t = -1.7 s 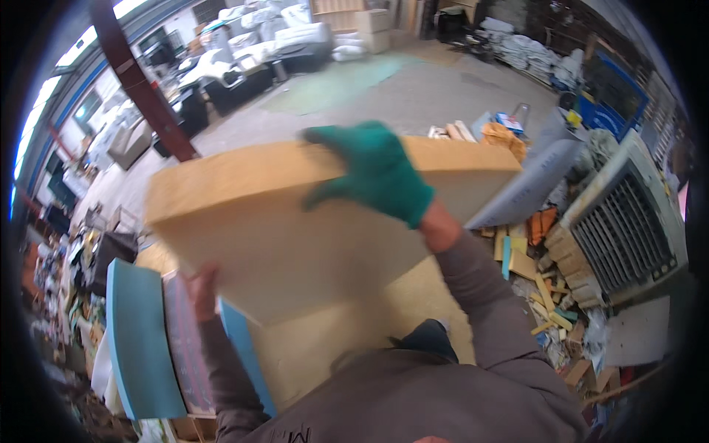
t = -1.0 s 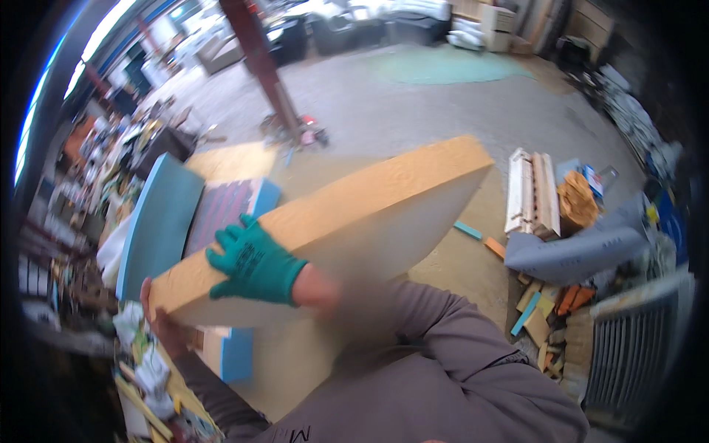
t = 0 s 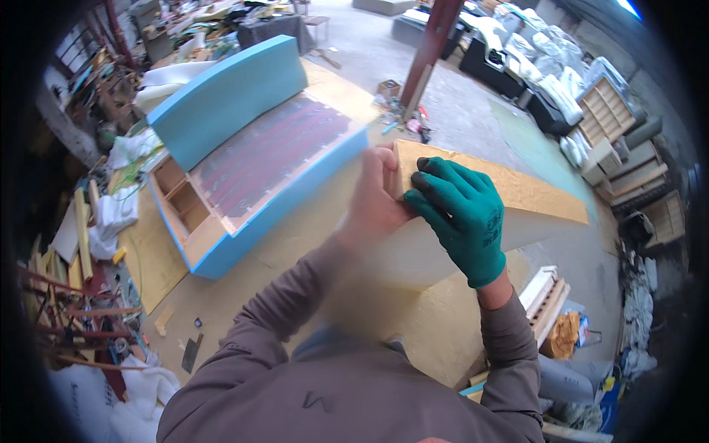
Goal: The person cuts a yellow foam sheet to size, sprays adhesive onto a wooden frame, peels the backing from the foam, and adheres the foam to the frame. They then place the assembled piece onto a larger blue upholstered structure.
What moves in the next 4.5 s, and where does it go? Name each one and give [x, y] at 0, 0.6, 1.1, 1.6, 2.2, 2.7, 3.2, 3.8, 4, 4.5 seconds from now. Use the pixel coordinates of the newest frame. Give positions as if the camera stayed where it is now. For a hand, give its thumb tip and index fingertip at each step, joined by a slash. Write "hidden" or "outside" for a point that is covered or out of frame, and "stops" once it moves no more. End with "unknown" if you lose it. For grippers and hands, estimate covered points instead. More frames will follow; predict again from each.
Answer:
large yellow foam slab: [454, 221] [478, 236] [494, 247] [492, 247] [474, 252] [474, 252] [481, 249] [473, 250] [448, 246] [454, 258]
left hand: [432, 197]/[394, 165] [486, 213]/[473, 198] [500, 230]/[486, 222] [497, 241]/[477, 219] [461, 223]/[445, 176] [451, 216]/[439, 175] [420, 202]/[424, 181] [402, 194]/[408, 187] [374, 186]/[380, 182] [419, 170]/[429, 163]
right hand: [427, 201]/[430, 180] [491, 217]/[491, 207] [508, 219]/[506, 206] [521, 212]/[517, 201] [481, 228]/[489, 202] [483, 219]/[478, 207] [452, 219]/[455, 201] [434, 219]/[436, 202] [432, 245]/[450, 176] [452, 268]/[483, 203]

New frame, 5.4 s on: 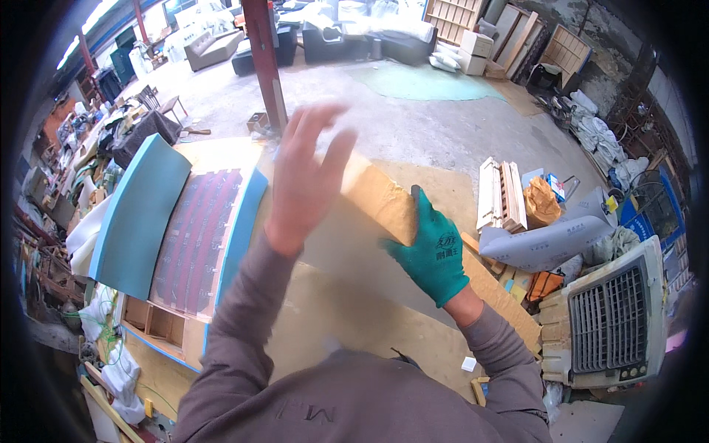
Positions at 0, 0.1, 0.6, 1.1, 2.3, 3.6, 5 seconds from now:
large yellow foam slab: [393, 238] [398, 246] [519, 277] [445, 284] [247, 288] [245, 298] [251, 291]
left hand: [349, 132]/[347, 112] [340, 171]/[333, 156] [509, 158]/[500, 144] [413, 168]/[401, 160] [194, 268]/[189, 269] [169, 286]/[166, 285] [176, 283]/[172, 279]
right hand: [385, 243]/[414, 186] [391, 250]/[417, 196] [491, 272]/[551, 218] [427, 319]/[473, 257] [274, 306]/[253, 262] [183, 280]/[180, 283] [181, 281]/[177, 289]

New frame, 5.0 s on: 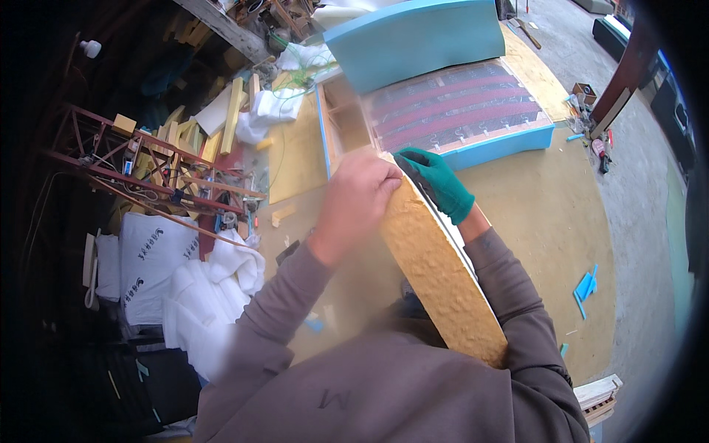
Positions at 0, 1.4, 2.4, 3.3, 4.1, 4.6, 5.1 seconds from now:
large yellow foam slab: [438, 266] [443, 262] [453, 269] [444, 263] [449, 268] stops
left hand: [391, 179]/[392, 172] [390, 198]/[392, 189] [425, 250]/[438, 240] [405, 220]/[398, 219] [419, 219]/[413, 210] [415, 212]/[408, 208] [430, 217]/[428, 212]
right hand: [401, 162]/[389, 159] [410, 155]/[400, 152] [416, 150]/[406, 150] [419, 150]/[409, 152] [411, 154]/[402, 149] stops

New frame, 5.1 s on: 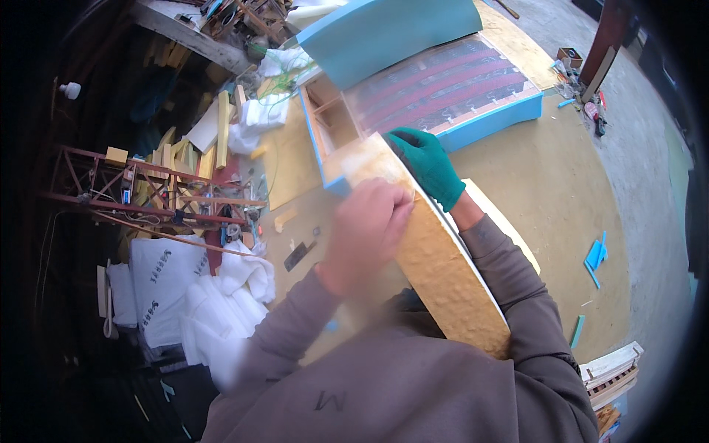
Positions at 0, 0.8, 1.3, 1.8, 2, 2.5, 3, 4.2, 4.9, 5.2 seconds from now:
large yellow foam slab: [438, 260] [440, 258] [432, 245] [431, 237] [433, 236] [437, 232] [439, 232] [445, 234] [497, 248] [491, 255]
long tan strip of foam backing: hidden [412, 217] [444, 255] [441, 254] [443, 261] [460, 312] [430, 270] [459, 327] [478, 215] [455, 196]
left hand: [404, 207]/[401, 203] [414, 222]/[406, 213] [428, 258]/[431, 251] [426, 265]/[439, 240] [428, 278]/[439, 247] [435, 310]/[463, 291] [423, 272]/[432, 243] [449, 311]/[454, 296] [484, 230]/[484, 183] [468, 199]/[462, 164]
right hand: [385, 145]/[378, 143] [385, 141]/[378, 144] [392, 136]/[383, 141] [388, 134]/[379, 136] [394, 133]/[386, 132] [399, 127]/[393, 126] [402, 124]/[394, 122] [403, 119]/[396, 120] [513, 172]/[489, 155] [503, 211]/[484, 183]

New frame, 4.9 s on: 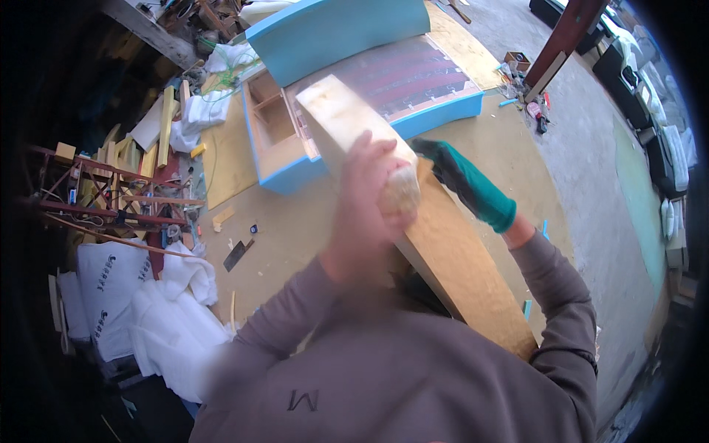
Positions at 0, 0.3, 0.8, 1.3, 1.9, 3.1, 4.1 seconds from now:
large yellow foam slab: [423, 227] [418, 234] [388, 269] [377, 256] [400, 230] [413, 207] [415, 223]
long tan strip of foam backing: [400, 194] [354, 170] [357, 190] [383, 245] [421, 244] [447, 264] [454, 293]
left hand: [408, 209]/[405, 162] [389, 178]/[383, 144] [348, 228]/[344, 216] [372, 266]/[370, 254] [413, 283]/[379, 246] [432, 270]/[438, 254] [427, 276]/[442, 254]
right hand: [438, 155]/[415, 141] [428, 192]/[409, 167] [397, 282]/[386, 213] [397, 270]/[376, 205] [428, 248]/[398, 242] [457, 246]/[441, 206] [506, 288]/[481, 278]

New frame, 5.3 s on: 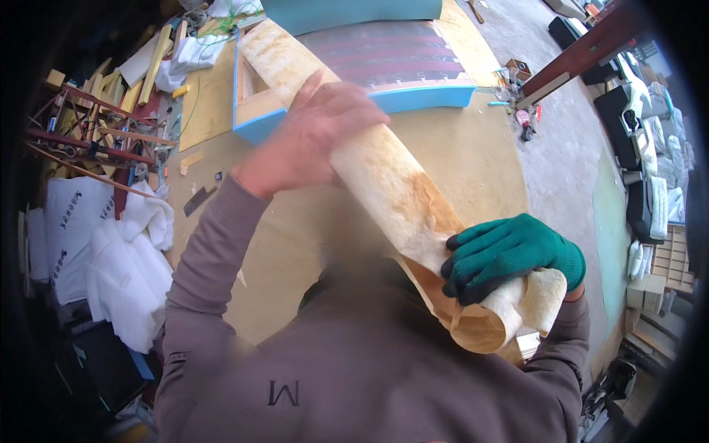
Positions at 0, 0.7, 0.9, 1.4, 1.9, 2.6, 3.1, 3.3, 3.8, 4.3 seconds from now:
large yellow foam slab: [382, 183] [437, 211] [443, 212] [499, 242] [517, 218] [508, 182] [513, 187] [521, 189] [526, 187] [525, 178]
long tan strip of foam backing: [493, 310] [570, 389] [571, 427] [417, 293] stops
ragged tan flap of foam backing: hidden hidden hidden hidden hidden [565, 220] [581, 245] [584, 248] [585, 235] [582, 228]
left hand: [356, 167]/[388, 121] [393, 158]/[434, 104] [395, 144]/[442, 92] [459, 199]/[516, 164] [509, 167]/[529, 176] [531, 179]/[551, 170] [540, 186]/[547, 181] [550, 186]/[552, 184] [548, 182]/[549, 177] [546, 165]/[545, 165]
right hand: [496, 324]/[467, 299] [592, 385]/[593, 365] [587, 410]/[591, 396] [521, 330]/[557, 317] [541, 299]/[579, 301] [555, 232]/[563, 231] [573, 249]/[564, 255] [576, 251]/[562, 257] [573, 240]/[563, 253] [571, 234]/[566, 242]

